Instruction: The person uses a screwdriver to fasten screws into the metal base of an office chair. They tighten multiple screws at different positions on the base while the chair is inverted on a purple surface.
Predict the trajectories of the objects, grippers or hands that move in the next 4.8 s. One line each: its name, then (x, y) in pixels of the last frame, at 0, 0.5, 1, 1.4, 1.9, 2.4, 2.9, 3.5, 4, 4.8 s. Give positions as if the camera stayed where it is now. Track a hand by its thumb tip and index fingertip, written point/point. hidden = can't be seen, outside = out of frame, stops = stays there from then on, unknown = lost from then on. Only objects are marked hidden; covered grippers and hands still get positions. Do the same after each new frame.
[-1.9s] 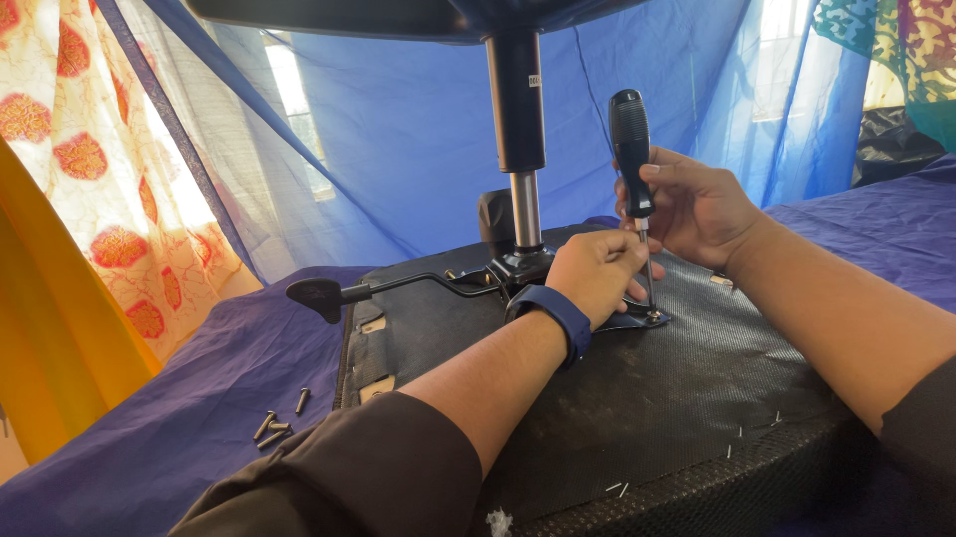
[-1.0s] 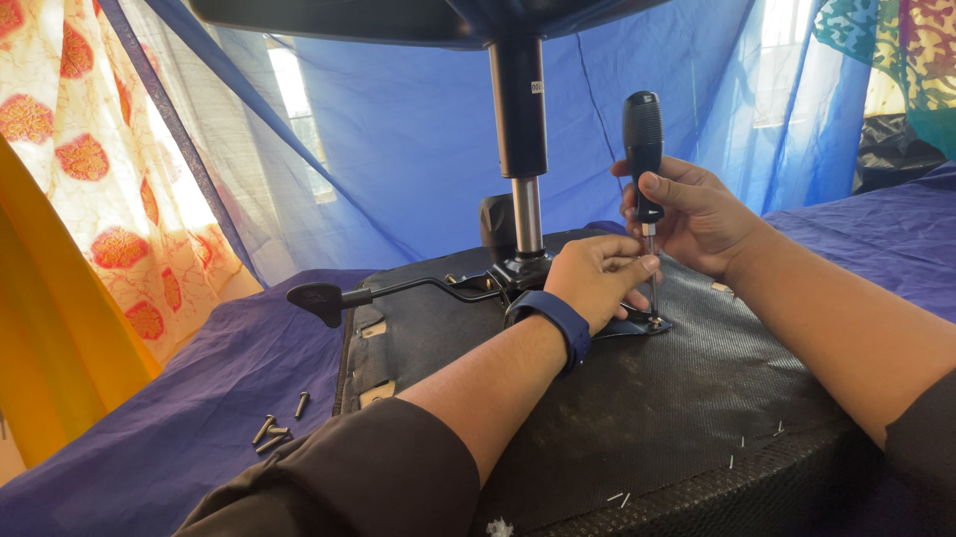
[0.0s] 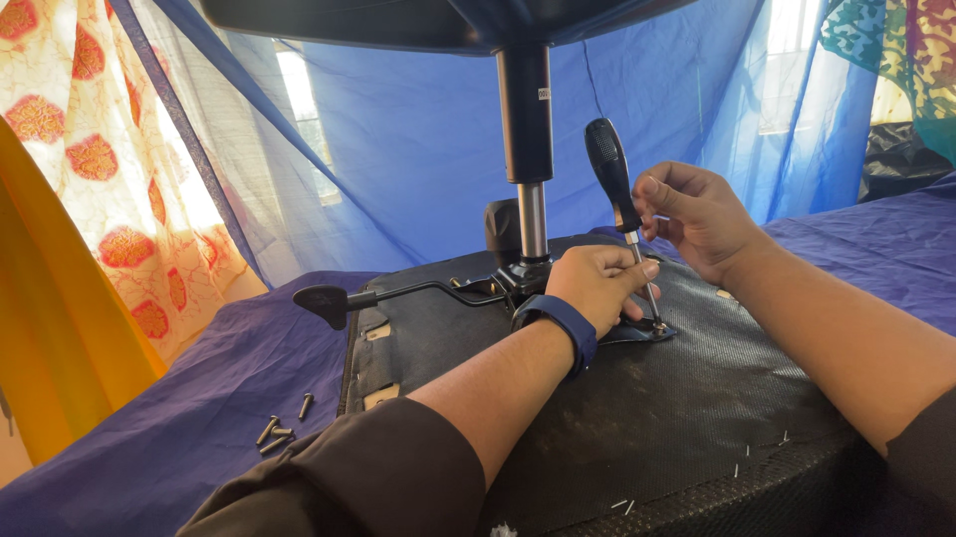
black-handled screwdriver: (623, 213) (649, 207) (659, 204) stops
left hand: (657, 266)/(655, 278) (657, 270)/(662, 265) (660, 274)/(659, 267) (667, 281)/(665, 275) (671, 275)/(672, 271) (668, 271)/(668, 274) (671, 274)/(670, 275) (668, 282)/(658, 284) (670, 279)/(663, 286) (667, 274)/(665, 281)
right hand: (642, 184)/(644, 193) (651, 182)/(638, 191) (667, 168)/(651, 178) (677, 162)/(646, 168) (677, 166)/(637, 174) (677, 177)/(639, 173) (682, 167)/(638, 173) (669, 169)/(637, 169) (662, 177)/(640, 174) (681, 162)/(636, 178)

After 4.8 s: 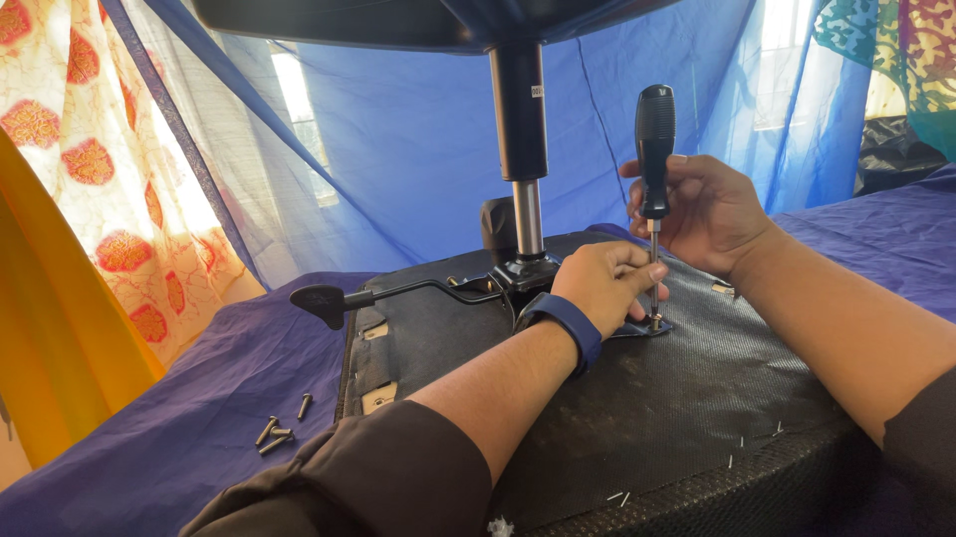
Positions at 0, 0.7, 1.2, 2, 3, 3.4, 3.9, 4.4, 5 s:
black-handled screwdriver: (654, 195) (648, 196) (655, 195) (648, 195) (639, 194) (644, 195) (649, 192) (640, 191) (631, 193)
left hand: (662, 269)/(661, 276) (666, 271)/(658, 280) (669, 282)/(659, 284) (661, 272)/(659, 272) (658, 274)/(661, 276) (652, 261)/(656, 268) (662, 264)/(657, 273) (659, 260)/(658, 272) (644, 258)/(651, 263)
right hand: (676, 156)/(631, 172) (655, 168)/(636, 169) (652, 169)/(638, 168) (662, 166)/(632, 165) (661, 150)/(626, 160) (657, 157)/(628, 163) (665, 154)/(627, 166) (649, 164)/(620, 171) (639, 167)/(612, 170)

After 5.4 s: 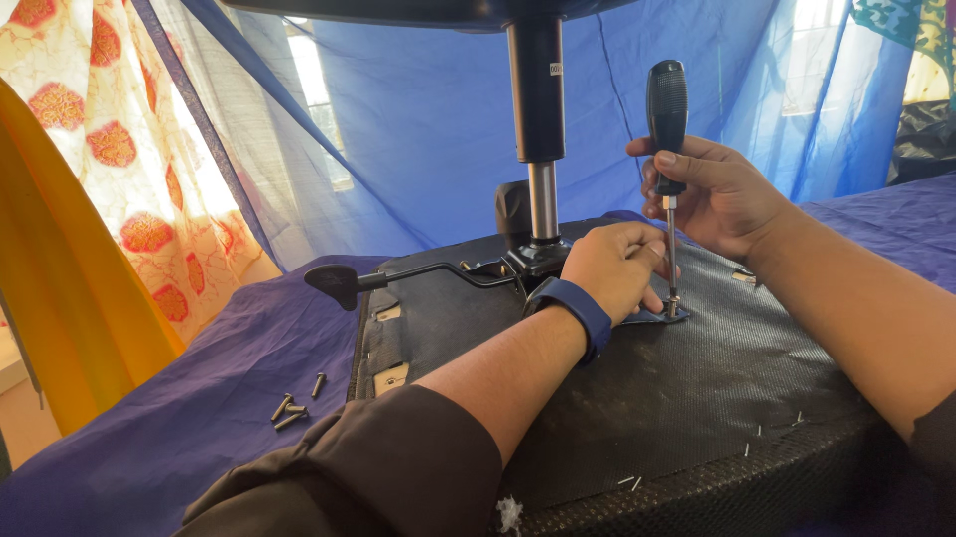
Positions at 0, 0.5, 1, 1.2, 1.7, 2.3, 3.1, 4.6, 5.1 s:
left hand: (661, 246)/(672, 252) (671, 247)/(677, 249) (684, 252)/(678, 265) (681, 248)/(680, 254) (674, 253)/(673, 252) (682, 257)/(678, 259) (682, 255)/(684, 247) (685, 262)/(678, 270) (685, 252)/(686, 254)
right hand: (661, 156)/(638, 149) (679, 140)/(640, 144) (690, 138)/(644, 150) (688, 137)/(639, 150) (675, 139)/(626, 154) (683, 147)/(646, 157) (680, 154)/(642, 161) (677, 146)/(665, 152) (686, 153)/(654, 153)

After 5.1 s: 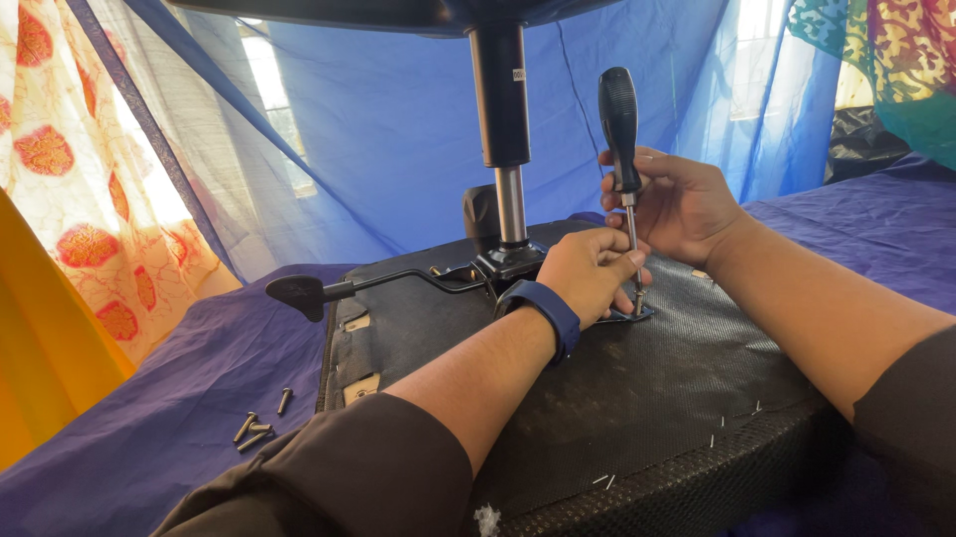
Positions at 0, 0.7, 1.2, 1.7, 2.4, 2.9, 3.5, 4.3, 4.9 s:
left hand: (643, 254)/(644, 256) (637, 254)/(644, 252) (643, 259)/(633, 267) (646, 270)/(637, 271) (649, 273)/(635, 276) (645, 277)/(630, 274) (643, 277)/(636, 273) (646, 271)/(640, 258) (646, 318)/(635, 268)
right hand: (640, 159)/(611, 159) (641, 149)/(619, 162) (626, 152)/(601, 160) (637, 146)/(620, 158) (647, 136)/(616, 166) (649, 137)/(616, 180) (637, 141)/(620, 162) (653, 147)/(625, 169) (648, 158)/(621, 172)

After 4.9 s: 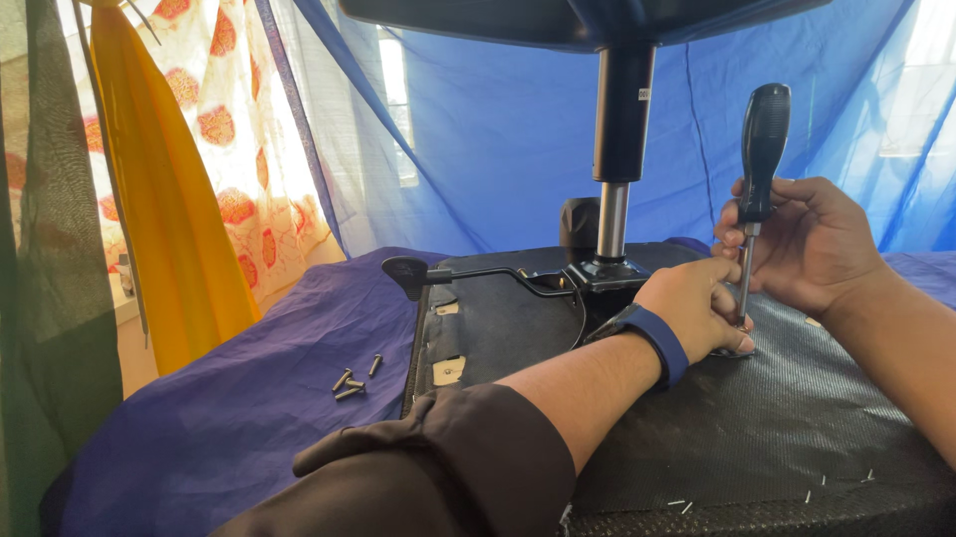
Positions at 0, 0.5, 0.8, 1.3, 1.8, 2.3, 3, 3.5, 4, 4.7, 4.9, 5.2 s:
black-handled screwdriver: (754, 207) (753, 203) (745, 214) (771, 207) (756, 221) (748, 220) (775, 194) (767, 180) (710, 152) (573, 161) (568, 169) (565, 177)
silver screw: (753, 334) (763, 334) (770, 334) (767, 336) (764, 337) (755, 339) (751, 332) (742, 326) (691, 302) (510, 298) (465, 303) (395, 342)
left hand: (750, 348)/(744, 295) (758, 346)/(745, 313) (761, 346)/(770, 310) (769, 343)/(771, 316) (714, 300)/(720, 284) (688, 287)/(692, 273) (686, 282)/(690, 268) (696, 259)/(694, 256) (698, 201)/(687, 230) (511, 283)/(512, 264) (469, 286)/(473, 274) (363, 315)/(363, 315)
right hand: (780, 181)/(746, 193) (768, 175)/(738, 184) (756, 188)/(731, 199) (793, 175)/(753, 173) (765, 197)/(744, 188) (758, 198)/(741, 188) (790, 163)/(767, 154) (788, 149)/(759, 141) (735, 118)/(707, 110) (593, 134)/(583, 129) (587, 149)/(581, 144) (584, 154)/(575, 155)

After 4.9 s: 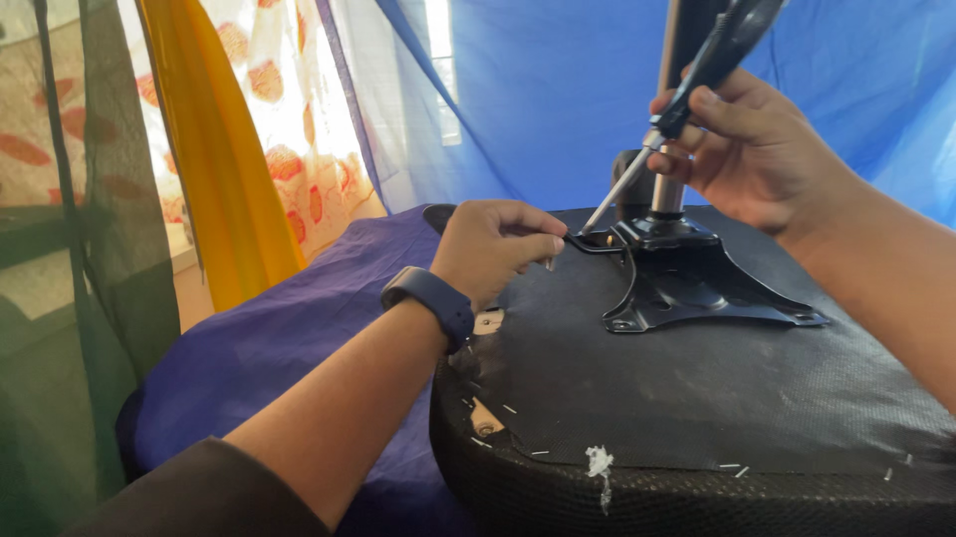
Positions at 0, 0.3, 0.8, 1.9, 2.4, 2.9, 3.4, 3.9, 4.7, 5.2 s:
black-handled screwdriver: (672, 116) (668, 125) (673, 139) (772, 123) (805, 138) (765, 182) (753, 189) (771, 158) (763, 186) (765, 180)
silver screw: (550, 260) (475, 298) (379, 348) hidden hidden hidden hidden hidden hidden hidden
left hand: (554, 243)/(557, 231) (447, 270)/(445, 270) (386, 321)/(387, 317) (494, 282)/(483, 283) (570, 221)/(558, 225) (580, 231)/(569, 238) stops
right hand: (697, 93)/(689, 88) (693, 99)/(682, 100) (692, 113)/(678, 111) (796, 95)/(778, 114) (825, 130)/(822, 138) (766, 172)/(769, 175) (753, 179)/(757, 184) (777, 146)/(780, 152) (768, 173)/(773, 178) (773, 166)/(780, 173)

